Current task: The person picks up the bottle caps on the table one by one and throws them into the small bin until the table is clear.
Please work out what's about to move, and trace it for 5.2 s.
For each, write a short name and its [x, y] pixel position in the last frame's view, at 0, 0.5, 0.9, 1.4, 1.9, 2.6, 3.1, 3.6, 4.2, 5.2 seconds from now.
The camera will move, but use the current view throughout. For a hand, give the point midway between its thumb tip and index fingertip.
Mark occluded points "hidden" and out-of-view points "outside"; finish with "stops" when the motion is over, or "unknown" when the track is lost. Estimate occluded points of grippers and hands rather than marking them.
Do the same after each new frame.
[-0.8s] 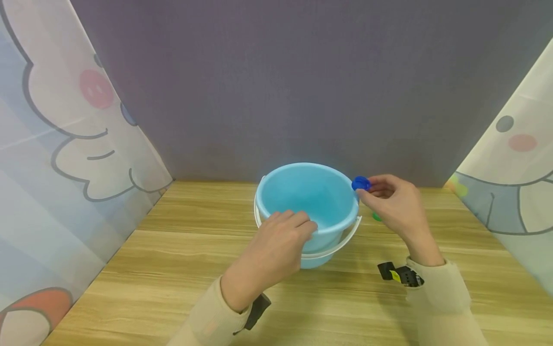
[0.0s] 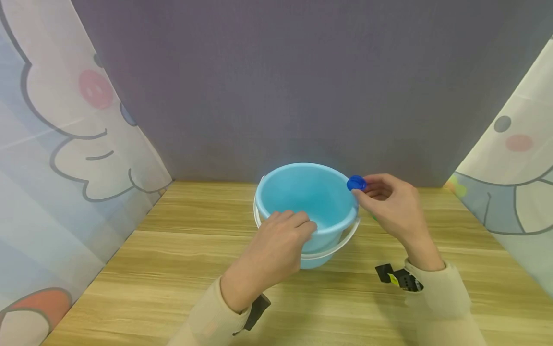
blue bottle cap: [356, 184] [352, 185] [345, 186] [337, 189] [334, 189] hidden hidden hidden hidden hidden
right hand: [361, 189] [357, 190] [350, 193] [341, 196] [338, 197] [340, 194] [349, 192] [359, 189] [365, 185] [369, 182]

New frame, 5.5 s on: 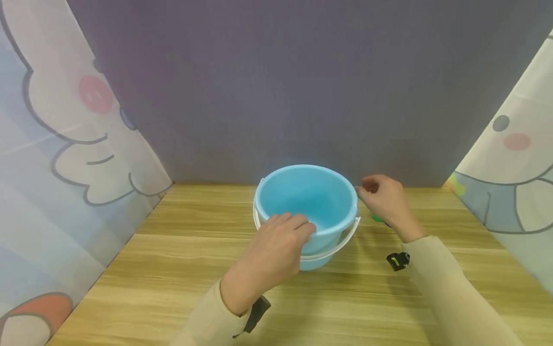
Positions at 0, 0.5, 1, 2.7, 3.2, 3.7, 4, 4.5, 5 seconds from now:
right hand: [364, 186] [358, 191] [357, 199] unknown

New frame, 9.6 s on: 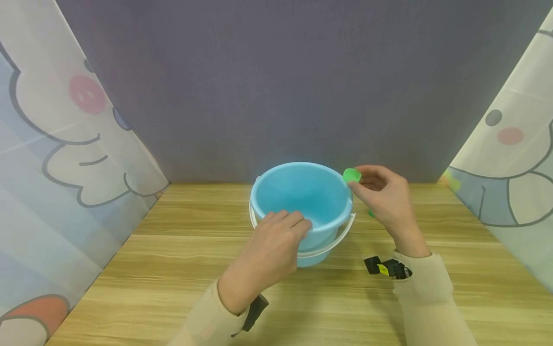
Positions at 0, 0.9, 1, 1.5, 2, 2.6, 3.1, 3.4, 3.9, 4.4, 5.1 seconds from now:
light green bottle cap: hidden [339, 180] [338, 181] [332, 182] [326, 184] [326, 183] hidden hidden hidden hidden hidden

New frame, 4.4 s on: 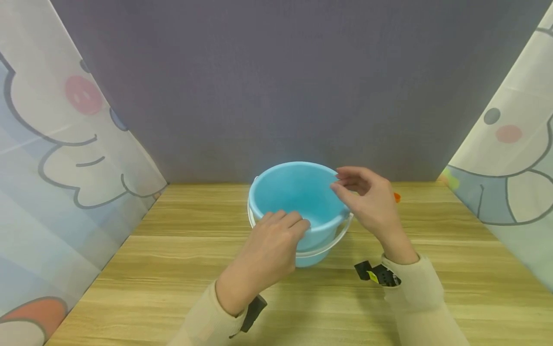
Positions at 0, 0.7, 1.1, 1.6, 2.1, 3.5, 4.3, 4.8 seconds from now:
right hand: [339, 181] [350, 176] [360, 178] [377, 183] [385, 192] [398, 206] [394, 215] [394, 218]

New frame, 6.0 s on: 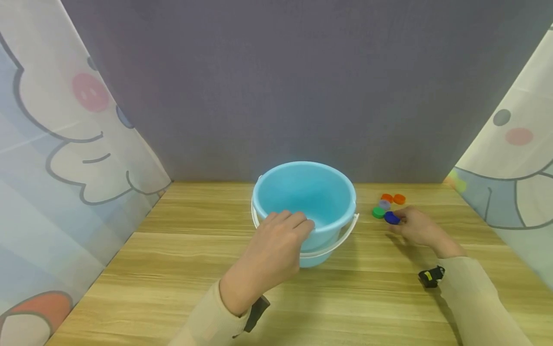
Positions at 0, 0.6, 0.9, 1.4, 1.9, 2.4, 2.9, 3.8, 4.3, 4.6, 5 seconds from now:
dark blue bottle cap: [391, 218] [392, 218] [392, 217] [391, 216] [391, 216] [395, 215] [394, 213] [387, 210] [375, 206] [373, 203] [369, 202]
right hand: [392, 227] [396, 224] [395, 225] [397, 223] [398, 225] [401, 221] [400, 217] [390, 212] [379, 208] [376, 205] [372, 203]

